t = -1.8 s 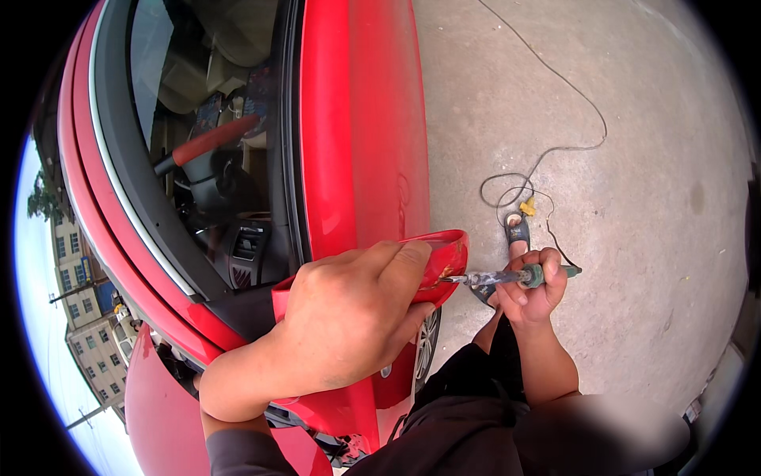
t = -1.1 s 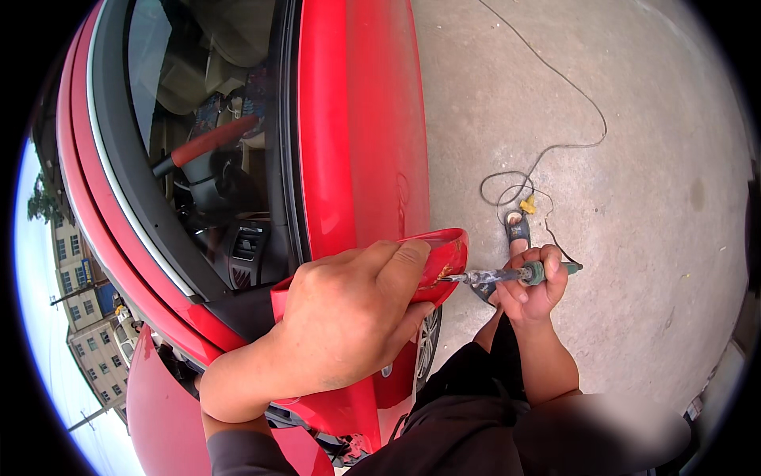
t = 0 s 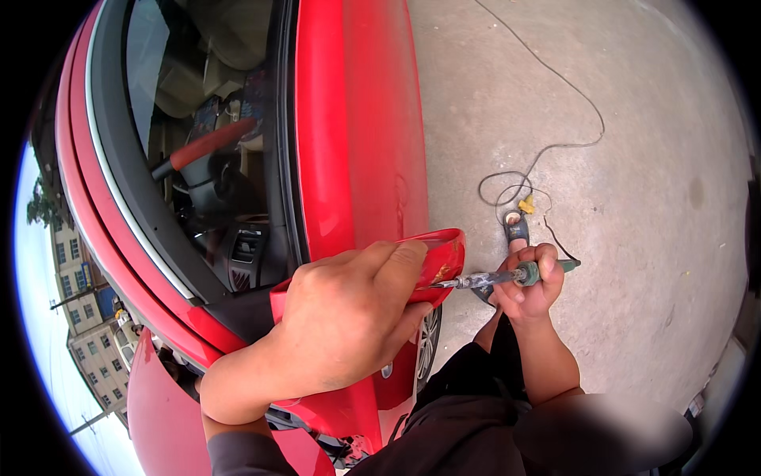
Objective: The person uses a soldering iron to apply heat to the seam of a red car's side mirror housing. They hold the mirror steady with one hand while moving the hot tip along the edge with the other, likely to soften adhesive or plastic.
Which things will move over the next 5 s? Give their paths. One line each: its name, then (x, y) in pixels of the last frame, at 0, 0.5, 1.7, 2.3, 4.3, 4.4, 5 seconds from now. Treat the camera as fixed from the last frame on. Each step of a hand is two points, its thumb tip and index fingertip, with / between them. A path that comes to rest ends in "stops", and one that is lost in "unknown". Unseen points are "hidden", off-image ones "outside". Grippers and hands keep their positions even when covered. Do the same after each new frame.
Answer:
right hand: (546, 256)/(541, 273) (548, 247)/(544, 268) (549, 244)/(544, 266) (553, 245)/(549, 267) (562, 248)/(552, 270) (562, 249)/(551, 270) (564, 257)/(548, 269)

